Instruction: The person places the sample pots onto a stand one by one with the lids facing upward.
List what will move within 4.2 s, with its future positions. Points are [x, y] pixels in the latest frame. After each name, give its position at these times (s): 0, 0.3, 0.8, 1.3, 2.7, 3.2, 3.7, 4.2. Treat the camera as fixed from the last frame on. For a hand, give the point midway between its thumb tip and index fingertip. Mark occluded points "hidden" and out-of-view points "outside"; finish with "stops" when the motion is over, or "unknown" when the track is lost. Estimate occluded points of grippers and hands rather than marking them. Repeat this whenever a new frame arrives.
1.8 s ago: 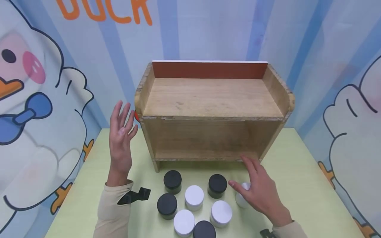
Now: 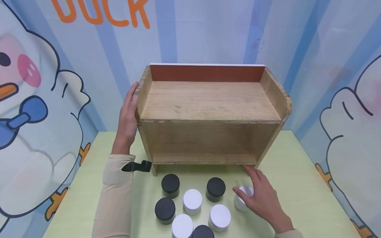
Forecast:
right hand: [236, 173] [236, 175] [237, 178] [236, 180] [237, 184] stops

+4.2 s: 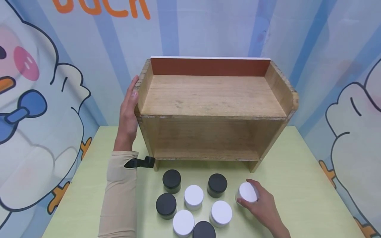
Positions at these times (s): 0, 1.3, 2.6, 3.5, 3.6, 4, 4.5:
white lidded sample pot: [247, 194] [248, 192] [249, 190] [252, 185] [251, 185] [251, 183] [250, 181]
right hand: [238, 183] [237, 182] [238, 179] [241, 175] [241, 175] [240, 174] [239, 172]

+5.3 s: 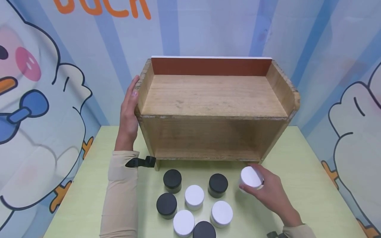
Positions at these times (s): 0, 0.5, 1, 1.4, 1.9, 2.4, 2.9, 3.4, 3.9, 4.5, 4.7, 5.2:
white lidded sample pot: [251, 179] [251, 178] [251, 177] [250, 175] [249, 173] [248, 172] [247, 170] [246, 168] [245, 167] [243, 166] [242, 165] [241, 164]
right hand: [239, 171] [239, 171] [239, 170] [238, 168] [237, 166] [237, 165] [236, 164] [235, 161] [234, 160] [232, 159] stops

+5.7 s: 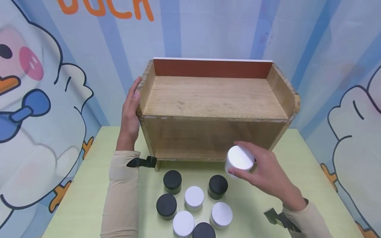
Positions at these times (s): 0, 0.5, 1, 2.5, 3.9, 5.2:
white lidded sample pot: [239, 161] [238, 158] [235, 154] [220, 137] [194, 84] [178, 73]
right hand: [229, 154] [228, 151] [225, 148] [211, 130] [187, 80] [173, 70]

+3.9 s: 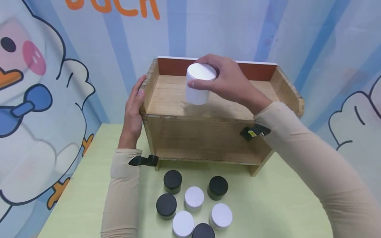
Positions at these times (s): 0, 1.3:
white lidded sample pot: [199, 84] [183, 73]
right hand: [192, 79] [178, 69]

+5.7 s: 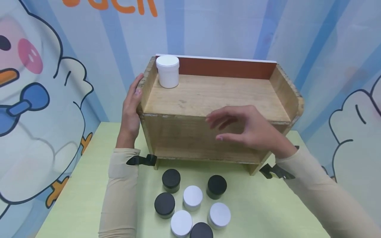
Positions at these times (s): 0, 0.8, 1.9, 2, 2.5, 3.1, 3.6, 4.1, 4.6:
right hand: [210, 128] [208, 148] [209, 166] [209, 167] [210, 171] [210, 176] [210, 180] stops

